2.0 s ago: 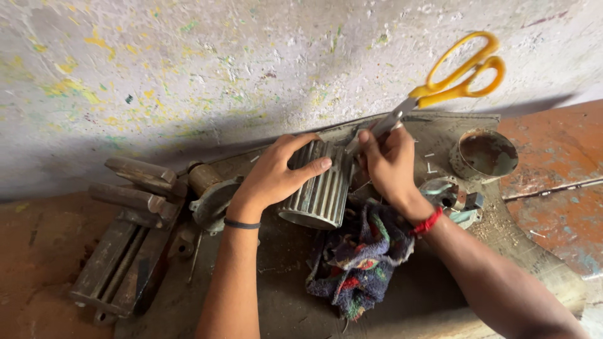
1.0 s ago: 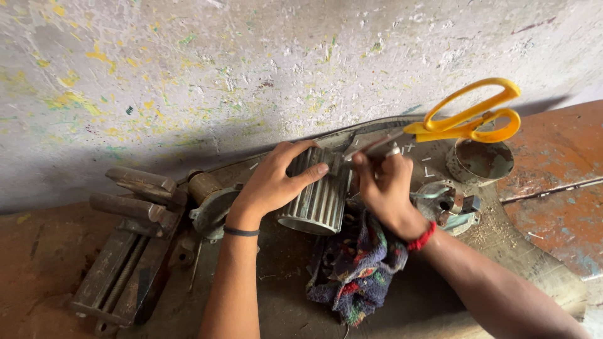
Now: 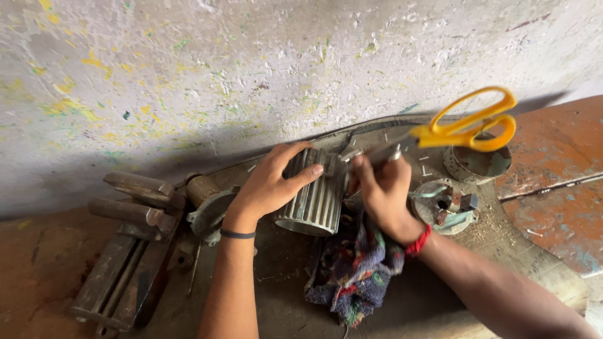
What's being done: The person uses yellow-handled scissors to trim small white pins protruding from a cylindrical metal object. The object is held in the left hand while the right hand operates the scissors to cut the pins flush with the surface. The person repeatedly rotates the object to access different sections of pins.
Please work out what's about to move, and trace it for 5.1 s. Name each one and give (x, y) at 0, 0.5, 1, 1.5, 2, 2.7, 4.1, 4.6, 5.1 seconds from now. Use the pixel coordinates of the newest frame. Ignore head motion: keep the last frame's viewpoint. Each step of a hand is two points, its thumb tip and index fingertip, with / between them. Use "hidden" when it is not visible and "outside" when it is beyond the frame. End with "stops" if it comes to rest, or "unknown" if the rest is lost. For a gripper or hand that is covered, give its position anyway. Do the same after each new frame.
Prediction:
yellow-handled scissors: (424, 136) (415, 226) (382, 256) (374, 249) (366, 262) (376, 263) (370, 247) (382, 236) (427, 168)
left hand: (320, 170)/(309, 144) (312, 160)/(301, 149) (313, 164)/(303, 151) (317, 167)/(304, 148) (318, 170)/(306, 147) (316, 166)/(303, 146) (309, 165)/(303, 149) (310, 164)/(301, 149) (314, 168)/(302, 148)
right hand: (359, 157)/(360, 161) (336, 199)/(338, 193) (336, 200)/(334, 194) (339, 201)/(340, 199) (338, 197)/(339, 195) (336, 195)/(337, 188) (332, 193)/(336, 187) (336, 186)/(335, 180) (356, 162)/(353, 162)

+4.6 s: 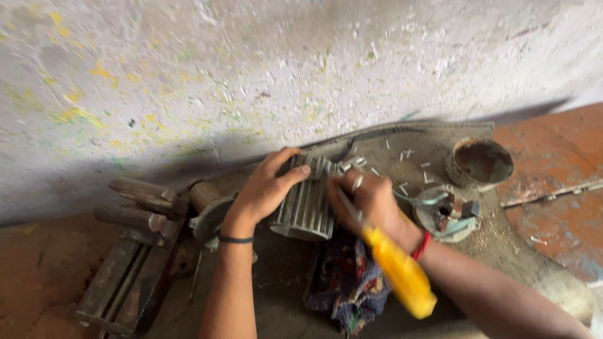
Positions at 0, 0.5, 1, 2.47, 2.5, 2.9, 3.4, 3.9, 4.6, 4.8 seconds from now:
yellow-handled scissors: (377, 240) (422, 171) (422, 165) (417, 180) (416, 174) (421, 207) (420, 196) (420, 190) (420, 167) (423, 177)
left hand: (305, 169)/(297, 154) (309, 173)/(298, 153) (309, 173)/(299, 152) (307, 171)/(300, 154) (307, 171)/(300, 154) (308, 171)/(301, 154) (307, 170)/(299, 152) (307, 171)/(300, 153) (315, 178)/(309, 152) (315, 178)/(309, 153)
right hand: (331, 190)/(329, 185) (351, 166)/(348, 167) (347, 174)/(348, 176) (332, 194)/(332, 194) (331, 195)/(332, 195) (334, 201)/(330, 200) (328, 204)/(325, 200) (333, 203)/(332, 205) (335, 182)/(346, 195) (338, 176)/(345, 192)

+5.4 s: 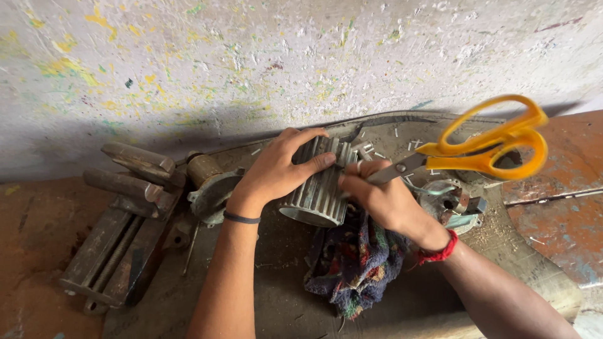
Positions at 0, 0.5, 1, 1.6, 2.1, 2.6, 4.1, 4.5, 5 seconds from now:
yellow-handled scissors: (432, 156) (436, 178) (432, 166) (439, 171) (439, 199) (438, 204) (436, 197) (444, 188) (440, 190)
right hand: (346, 178)/(348, 193) (346, 181)/(354, 195) (343, 188)/(353, 206) (344, 188)/(352, 202) (338, 202)/(359, 215) (336, 205)/(364, 215) (338, 203)/(360, 215) (342, 193)/(360, 207) (340, 194)/(361, 208)

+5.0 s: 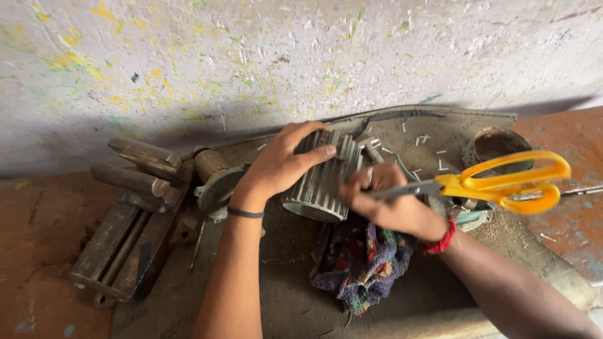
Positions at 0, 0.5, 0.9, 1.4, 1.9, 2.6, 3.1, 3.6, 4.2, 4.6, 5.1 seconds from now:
yellow-handled scissors: (449, 185) (447, 184) (444, 184) (446, 177) (447, 176) (437, 169) (440, 178) (441, 175) (441, 184) (443, 184) (441, 173)
right hand: (345, 189)/(367, 202) (343, 189)/(363, 200) (338, 182)/(353, 191) (344, 177)/(356, 189) (347, 174)/(356, 188) (344, 192)/(351, 200) (340, 192)/(350, 201) (338, 178)/(349, 190) (339, 167)/(349, 182) (344, 159)/(352, 175) (336, 184)/(354, 196)

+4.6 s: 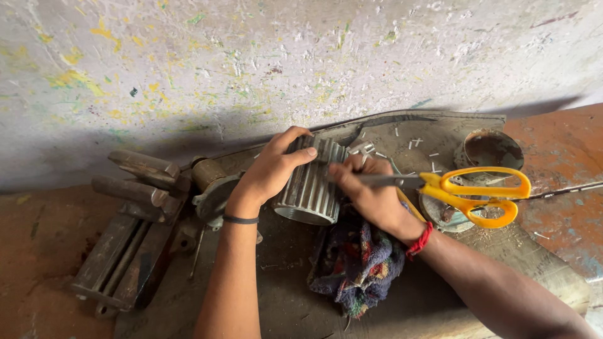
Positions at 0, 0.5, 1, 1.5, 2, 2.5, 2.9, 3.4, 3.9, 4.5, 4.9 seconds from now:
yellow-handled scissors: (431, 184) (427, 172) (427, 176) (428, 180) (423, 169) (418, 167) (424, 166) (424, 156) (439, 168) (442, 182) (438, 169)
left hand: (313, 151)/(310, 139) (317, 152)/(311, 135) (317, 152)/(310, 134) (319, 152)/(311, 135) (322, 154)/(314, 135) (322, 155)/(313, 135) (323, 154)/(315, 134) (324, 155)/(313, 131) stops
right hand: (335, 163)/(343, 178) (327, 188)/(345, 199) (329, 196)/(346, 206) (327, 194)/(339, 204) (328, 202)/(349, 211) (331, 197)/(350, 209) (333, 193)/(346, 204) (334, 186)/(345, 197) (341, 178)/(347, 187) (345, 171)/(357, 185) (340, 174)/(351, 187)

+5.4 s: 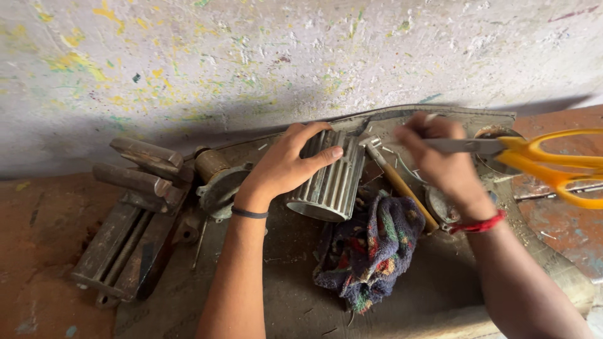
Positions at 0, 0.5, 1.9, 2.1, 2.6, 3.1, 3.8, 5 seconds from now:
yellow-handled scissors: (511, 152) (395, 139) (369, 132) stops
dark multicolored cloth: (368, 250) (368, 250) (362, 240) (360, 243) (367, 237) (369, 247) (362, 260) (359, 268)
right hand: (401, 133)/(401, 142) (439, 157)/(436, 153) (361, 165)/(361, 144) (363, 154)/(359, 139) (367, 154)/(365, 137) (366, 188)/(357, 179) (350, 217)/(343, 208) (355, 250)/(344, 249)

